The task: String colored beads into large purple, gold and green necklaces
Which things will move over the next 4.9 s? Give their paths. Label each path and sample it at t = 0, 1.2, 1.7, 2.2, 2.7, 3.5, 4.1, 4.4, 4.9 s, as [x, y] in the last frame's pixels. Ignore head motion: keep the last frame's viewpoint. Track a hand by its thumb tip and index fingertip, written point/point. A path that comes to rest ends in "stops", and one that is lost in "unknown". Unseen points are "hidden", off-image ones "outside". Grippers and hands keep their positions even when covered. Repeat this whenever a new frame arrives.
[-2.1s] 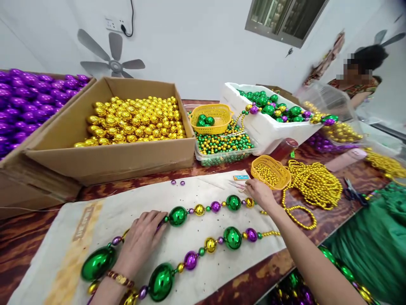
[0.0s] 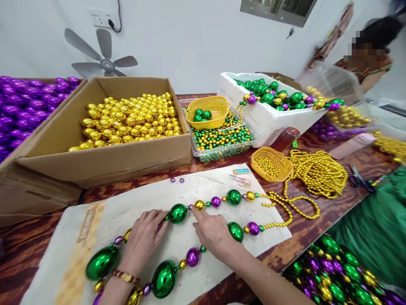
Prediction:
pink thread snips: [241, 180] [238, 178] [189, 248] [174, 238] [174, 242] [170, 244] [169, 243] [171, 241] [172, 238]
left hand: [167, 222]/[169, 214] [164, 228]/[166, 221] [164, 227]/[165, 225] [164, 227]/[164, 225] [161, 230]/[164, 221] [160, 231]/[158, 221] [160, 231]/[158, 230] [160, 232]/[161, 228] [163, 232]/[170, 218]
right hand: [197, 223]/[192, 206] [244, 178]/[243, 177] [196, 236]/[192, 240] [177, 250]/[180, 246] [176, 239]/[176, 247] [171, 240]/[170, 247] [171, 236]/[170, 245] [171, 236]/[172, 245] [174, 237]/[176, 247]

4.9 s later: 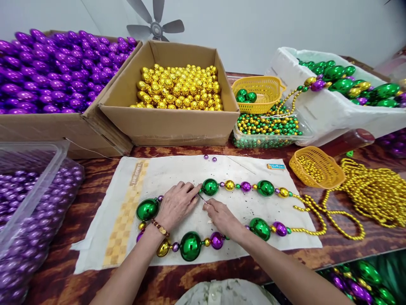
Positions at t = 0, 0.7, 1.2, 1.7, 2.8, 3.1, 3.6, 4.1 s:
pink thread snips: [205, 204] [205, 206] [221, 208] [233, 215] stops
large green oval bead: [210, 186] [210, 186] [210, 186] [224, 188] [195, 163] stops
small green bead: [199, 190] [199, 190] [199, 190] [199, 190] [199, 190] [211, 201] [204, 158] hidden
left hand: [196, 197]/[203, 187] [196, 196]/[203, 186] [200, 197]/[202, 188] [219, 196]/[216, 180] [197, 172]/[196, 158] [210, 199]/[213, 199] [207, 159]/[205, 159] [204, 151]/[203, 151]
right hand: [205, 204]/[206, 212] [205, 202]/[204, 210] [224, 211]/[226, 213] [241, 185]/[238, 185] [222, 169]/[221, 167] [218, 171]/[220, 166] [220, 171]/[220, 169] [221, 175]/[223, 172]

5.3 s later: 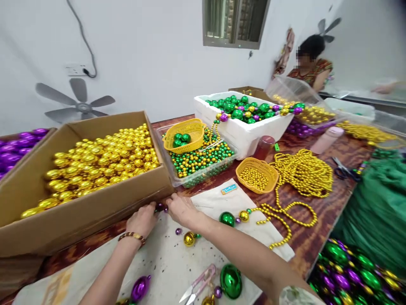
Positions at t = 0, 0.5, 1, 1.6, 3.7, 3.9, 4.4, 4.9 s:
thin white thread: hidden hidden hidden hidden [62, 260] [100, 238] [177, 213] [181, 218]
left hand: [156, 211]/[156, 208] [173, 220]/[175, 216] [171, 247]/[174, 242] [153, 244]/[152, 237] unknown
right hand: [171, 208]/[170, 205] [241, 185]/[241, 188] [248, 207]/[247, 210] [182, 244]/[185, 241] [94, 247]/[95, 250] [179, 199]/[179, 202] [234, 205]/[229, 206] [209, 213]/[204, 214]

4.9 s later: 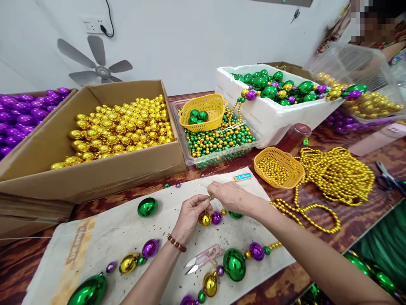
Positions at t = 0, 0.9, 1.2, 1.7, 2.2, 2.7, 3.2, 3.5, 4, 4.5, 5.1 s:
thin white thread: [190, 197] [183, 203] hidden hidden hidden hidden hidden hidden [177, 206] stops
left hand: [210, 200]/[211, 200] [209, 201]/[210, 205] [210, 202]/[212, 205] [208, 199]/[210, 202] [210, 200]/[211, 204] [209, 200]/[211, 204] [207, 202]/[208, 205] [205, 200]/[206, 201] [204, 195]/[205, 196] [205, 194]/[206, 195] [201, 192]/[203, 194]
right hand: [219, 197]/[214, 196] [213, 200]/[210, 201] [216, 190]/[218, 196] [221, 184]/[219, 189] [216, 188]/[216, 192] [216, 188]/[210, 187] [212, 199]/[215, 206] [208, 194]/[207, 195] [204, 189]/[200, 192] [210, 196]/[206, 196] [207, 195]/[208, 193]

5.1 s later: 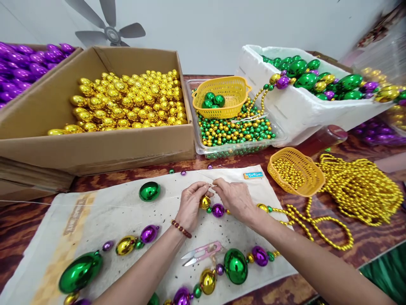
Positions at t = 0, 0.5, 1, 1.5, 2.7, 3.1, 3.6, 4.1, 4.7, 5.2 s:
left hand: [209, 185]/[211, 187] [210, 186]/[212, 188] [214, 190]/[215, 194] [214, 190]/[215, 192] [212, 189]/[214, 194] [212, 190]/[214, 192] [214, 189]/[215, 191] [215, 187]/[215, 191] [212, 186]/[213, 189] [216, 190]/[217, 193]
right hand: [215, 188]/[215, 186] [215, 185]/[215, 190] [216, 185]/[214, 189] [219, 187]/[216, 190] [218, 188]/[217, 192] [217, 187]/[218, 192] [225, 179]/[224, 182] [219, 191]/[216, 193] [219, 186]/[218, 190] [219, 187]/[217, 190]

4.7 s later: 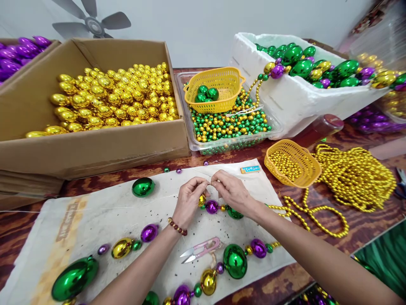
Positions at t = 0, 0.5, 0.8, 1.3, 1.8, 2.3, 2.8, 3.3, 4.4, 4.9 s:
pink thread snips: [201, 250] [201, 250] [201, 250] [201, 250] [201, 250] [201, 250] [201, 250] [201, 250] [201, 250] [193, 256]
purple, gold and green bead necklace: [212, 207] [212, 207] [212, 208] [213, 207] [213, 208] [212, 207] [212, 209] [213, 206] [222, 214] [222, 217]
thin white thread: [181, 191] [182, 191] [181, 191] [181, 190] [182, 191] [181, 191] [215, 178] [212, 179] [233, 184] hidden
left hand: [208, 183]/[209, 186] [212, 187]/[213, 190] [210, 185]/[210, 189] [209, 186]/[211, 189] [211, 189]/[213, 194] [209, 184]/[210, 188] [212, 186]/[212, 192] [216, 187]/[219, 186] [207, 184]/[208, 183] [203, 187]/[205, 187]
right hand: [215, 183]/[214, 187] [215, 183]/[213, 187] [215, 181]/[213, 182] [214, 185]/[211, 186] [216, 187]/[214, 188] [212, 184]/[212, 186] [223, 173]/[222, 179] [220, 178]/[220, 183] [274, 190]/[270, 191] [200, 252]/[202, 253]

